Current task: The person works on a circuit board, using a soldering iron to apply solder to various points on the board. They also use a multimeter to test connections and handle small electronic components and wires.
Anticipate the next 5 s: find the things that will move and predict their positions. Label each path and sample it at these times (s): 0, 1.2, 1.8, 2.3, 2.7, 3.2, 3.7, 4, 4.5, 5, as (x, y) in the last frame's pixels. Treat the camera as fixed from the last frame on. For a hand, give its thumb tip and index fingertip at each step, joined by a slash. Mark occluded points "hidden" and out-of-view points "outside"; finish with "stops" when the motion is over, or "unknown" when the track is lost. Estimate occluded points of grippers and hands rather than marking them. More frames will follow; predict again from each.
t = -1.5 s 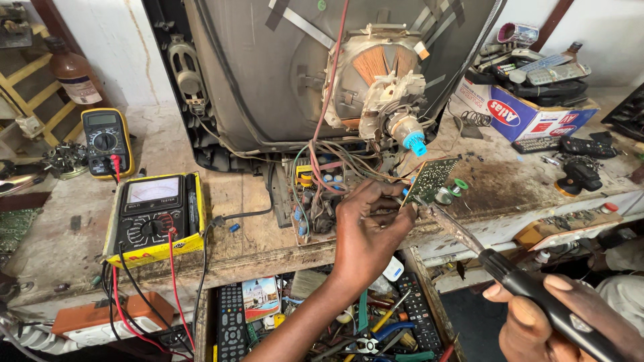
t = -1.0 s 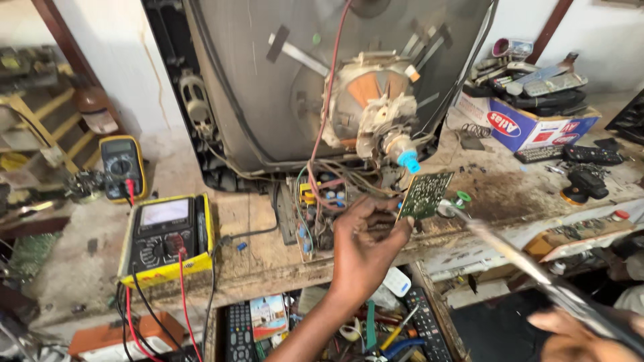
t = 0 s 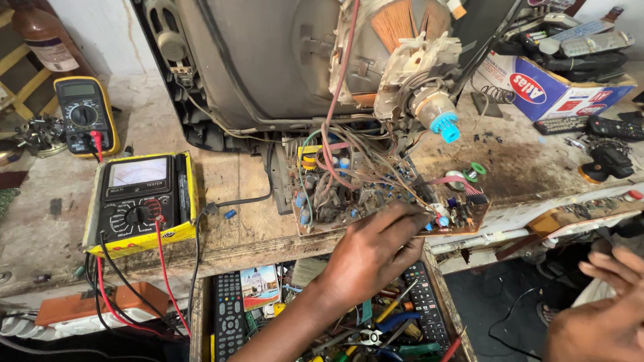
soldering iron with black handle: hidden (543, 267) (441, 326) (441, 329) (425, 319) (465, 251) (488, 170) (474, 127) (473, 134) (508, 202)
small green and brown circuit board: (455, 216) (383, 249) (383, 249) (383, 249) (383, 249) (383, 249) (411, 210) (415, 177) (415, 191) (405, 180)
green solder wire spool: (475, 172) (463, 281) (385, 337) (372, 328) (354, 344) (292, 318) (315, 276) (360, 230) (364, 237) (351, 235)
left hand: (420, 243)/(427, 217) outside/(392, 298) (404, 360)/(390, 313) (390, 345)/(378, 306) (374, 350)/(365, 335) (328, 311)/(313, 290) (338, 267)/(335, 254) (362, 231)/(372, 207) (364, 241)/(367, 220) (365, 224)/(360, 217)
right hand: (595, 273)/(624, 254) (463, 295)/(494, 286) (427, 359)/(430, 336) (430, 359)/(430, 329) (419, 353)/(417, 325) (393, 285)/(440, 269) (420, 215)/(476, 190) (415, 180)/(466, 140) (414, 189)/(467, 147) (510, 240)/(516, 212)

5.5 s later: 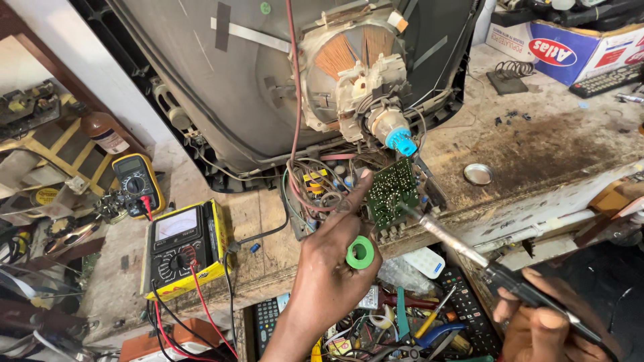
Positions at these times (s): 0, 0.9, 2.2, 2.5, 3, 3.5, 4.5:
left hand: (371, 241)/(366, 236) (374, 249)/(366, 233) (377, 254)/(366, 238) (379, 255)/(368, 235) (375, 251)/(366, 233) stops
right hand: (544, 310)/(534, 284) (539, 310)/(530, 281) (566, 324)/(545, 286) (563, 315)/(530, 302) (555, 332)/(540, 281) (561, 336)/(540, 289) (569, 332)/(543, 287)

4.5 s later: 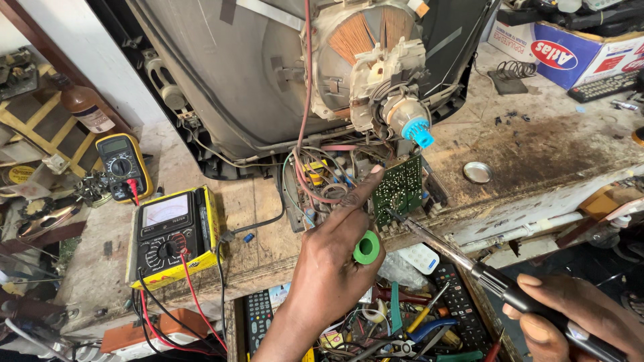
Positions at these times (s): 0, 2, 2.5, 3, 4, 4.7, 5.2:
small green and brown circuit board: (399, 189) (392, 249) stops
green solder wire spool: (366, 247) (226, 278) (207, 240) (217, 234) (234, 222) stops
red multimeter probe: (493, 351) (493, 351) (493, 351) (493, 351) outside outside (561, 277)
left hand: (374, 242)/(368, 227) (247, 255)/(232, 242) (220, 249)/(205, 235) (223, 238)/(224, 225) outside outside outside

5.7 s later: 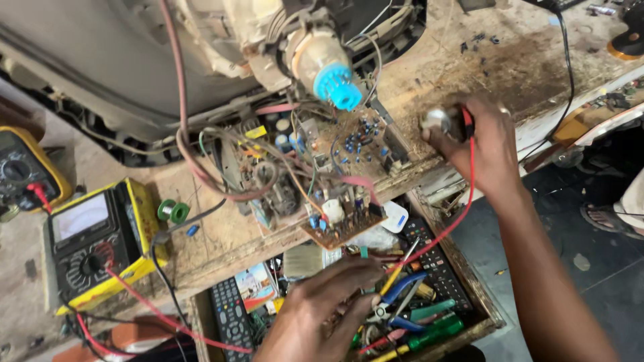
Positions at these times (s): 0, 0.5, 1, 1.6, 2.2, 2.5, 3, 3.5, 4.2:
small green and brown circuit board: (344, 224) (344, 224) (344, 224) (344, 224) (344, 224) (344, 224) (344, 224) (344, 224) (353, 190)
red multimeter probe: (467, 119) (476, 126) (472, 124) (468, 124) (469, 125) (469, 125) (469, 126) (510, 123) (415, 186)
left hand: (375, 303)/(380, 274) (441, 235)/(443, 188) (458, 198)/(445, 140) (460, 200)/(445, 137) (458, 199)/(445, 140) (454, 198)/(444, 139) (459, 200)/(446, 143) (443, 205)/(461, 153) (350, 219)/(345, 181)
right hand: (432, 136)/(448, 105) (459, 121)/(461, 107) (453, 126)/(450, 118) (450, 127)/(446, 115) (450, 126)/(446, 116) (450, 126)/(446, 117) (450, 128)/(448, 117) (491, 117)/(495, 102) (380, 192)/(385, 156)

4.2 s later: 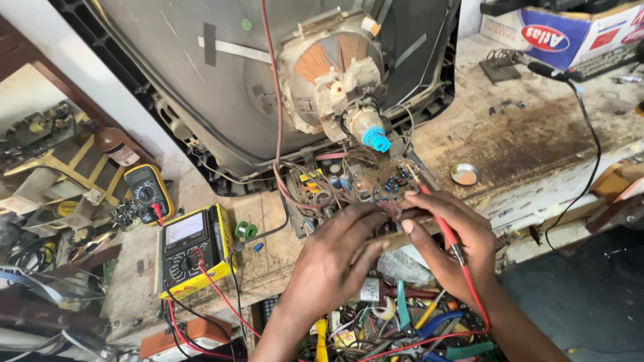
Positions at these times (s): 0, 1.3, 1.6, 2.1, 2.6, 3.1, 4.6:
red multimeter probe: (441, 221) (454, 218) (455, 217) (449, 216) (451, 217) (455, 218) (453, 224)
left hand: (385, 243)/(381, 213) (370, 179)/(376, 184) stops
right hand: (412, 226)/(415, 196) (443, 218)/(443, 197) (440, 215)/(441, 196) (436, 216)/(437, 193) (438, 216)/(438, 196) (443, 216)/(441, 195) (440, 217)/(440, 202)

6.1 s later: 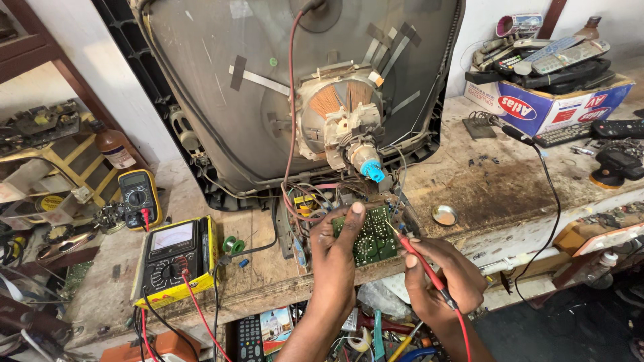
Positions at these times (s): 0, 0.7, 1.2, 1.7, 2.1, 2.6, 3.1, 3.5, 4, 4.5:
small green and brown circuit board: (368, 236) (368, 237) (368, 237) (371, 234) (370, 234) (372, 236) (380, 233) (387, 221) (400, 211) (388, 217)
red multimeter probe: (422, 263) (419, 258) (418, 260) (431, 252) (428, 259) (458, 314) outside outside outside hidden
left hand: (357, 208)/(366, 214) (357, 208)/(370, 212) (359, 210)/(368, 218) (364, 212)/(369, 215) (362, 211)/(368, 215) (367, 221)/(378, 215) (385, 238)/(384, 215) (392, 229)/(392, 208) (402, 214)/(406, 200) (388, 212)/(394, 199)
right hand: (409, 251)/(417, 237) (409, 249)/(416, 233) (407, 250)/(413, 236) (420, 244)/(424, 229) (415, 250)/(417, 236) (439, 305)/(431, 290) (489, 335)/(464, 311) (496, 258)/(495, 244) (239, 257)/(224, 249) (211, 257)/(214, 257)

